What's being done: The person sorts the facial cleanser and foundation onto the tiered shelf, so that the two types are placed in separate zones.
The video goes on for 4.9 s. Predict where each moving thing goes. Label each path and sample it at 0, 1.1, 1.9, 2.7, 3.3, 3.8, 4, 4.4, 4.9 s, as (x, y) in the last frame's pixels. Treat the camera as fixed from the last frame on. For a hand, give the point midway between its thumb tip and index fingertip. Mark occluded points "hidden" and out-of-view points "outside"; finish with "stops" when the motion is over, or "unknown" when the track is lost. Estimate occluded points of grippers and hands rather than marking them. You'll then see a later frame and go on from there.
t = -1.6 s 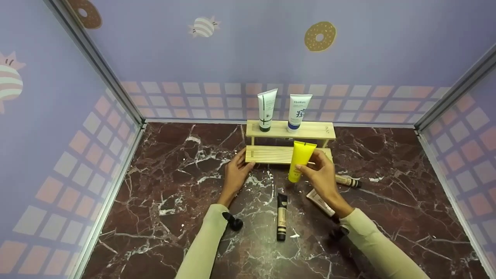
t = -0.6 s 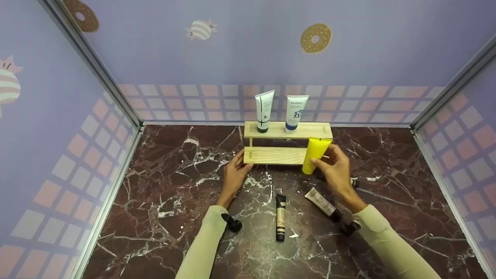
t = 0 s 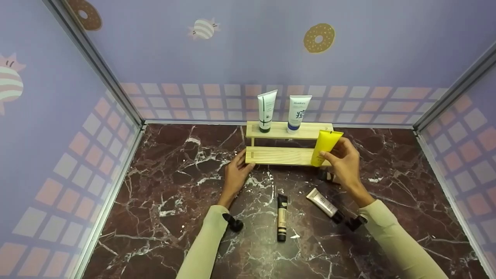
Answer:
yellow facial cleanser tube: (325, 147) (334, 136) (334, 119) (333, 115) stops
right hand: (322, 143) (331, 131) (331, 116) (330, 110) (327, 111) (327, 111) (329, 114) (334, 124) (335, 140)

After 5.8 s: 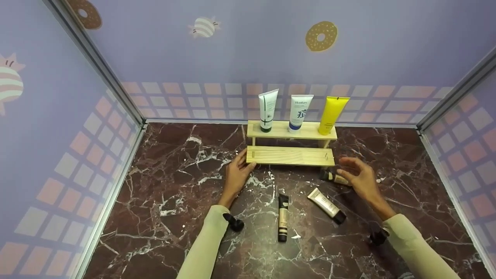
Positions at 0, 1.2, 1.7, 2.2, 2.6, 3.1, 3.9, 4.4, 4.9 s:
black and gold foundation tube: (338, 178) (339, 179) (339, 178) (340, 178) (339, 178) (339, 169) (332, 156) (325, 153) (314, 150)
right hand: (336, 162) (336, 178) (337, 178) (339, 178) (339, 179) (338, 172) (329, 160) (320, 156) (311, 154)

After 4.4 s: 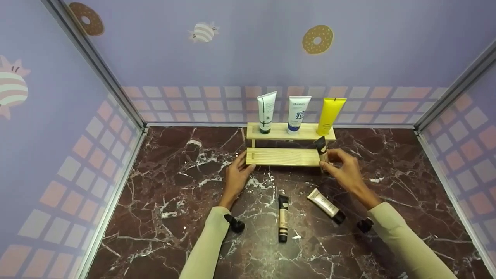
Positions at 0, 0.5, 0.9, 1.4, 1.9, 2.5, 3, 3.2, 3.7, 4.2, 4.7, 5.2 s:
black and gold foundation tube: (323, 153) (313, 151) (304, 148) (293, 146) (284, 145) (273, 142) (267, 144) stops
right hand: (319, 156) (310, 155) (301, 151) (288, 147) (280, 145) (268, 143) (263, 144) (263, 144) (273, 149) (289, 154) (298, 163) (306, 172)

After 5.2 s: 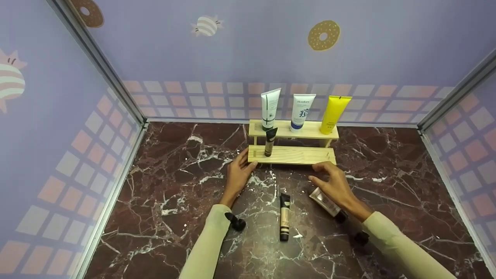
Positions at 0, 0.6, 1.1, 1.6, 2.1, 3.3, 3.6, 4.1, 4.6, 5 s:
beige foundation tube with black cap: (327, 205) (327, 205) (327, 205) (328, 203) (327, 203) (320, 194) (316, 189) (314, 184) (311, 180) (309, 177)
right hand: (309, 170) (317, 183) (321, 192) (319, 196) (317, 198) (311, 189) (309, 185) (308, 179) (307, 175) (305, 172)

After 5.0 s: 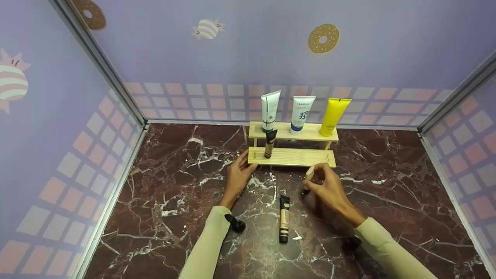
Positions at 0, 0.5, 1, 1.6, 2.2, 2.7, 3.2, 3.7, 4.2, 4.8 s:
beige foundation tube with black cap: (308, 179) (307, 168) (308, 156) (301, 151) (299, 149) stops
right hand: (305, 174) (304, 162) (304, 152) (298, 145) (296, 143) (296, 143) (299, 144) (304, 154) (302, 167) (296, 183)

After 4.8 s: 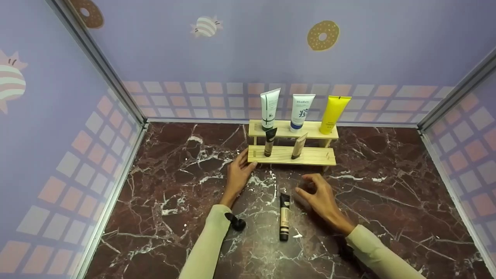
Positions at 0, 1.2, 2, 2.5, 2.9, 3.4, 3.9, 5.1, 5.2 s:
black and gold foundation tube: (284, 217) (284, 217) (283, 217) (282, 217) (282, 215) (282, 209) (289, 200) (317, 184) (319, 183)
right hand: (296, 181) (288, 199) (281, 203) (274, 204) (274, 202) (274, 202) (283, 193) (314, 178) (315, 177)

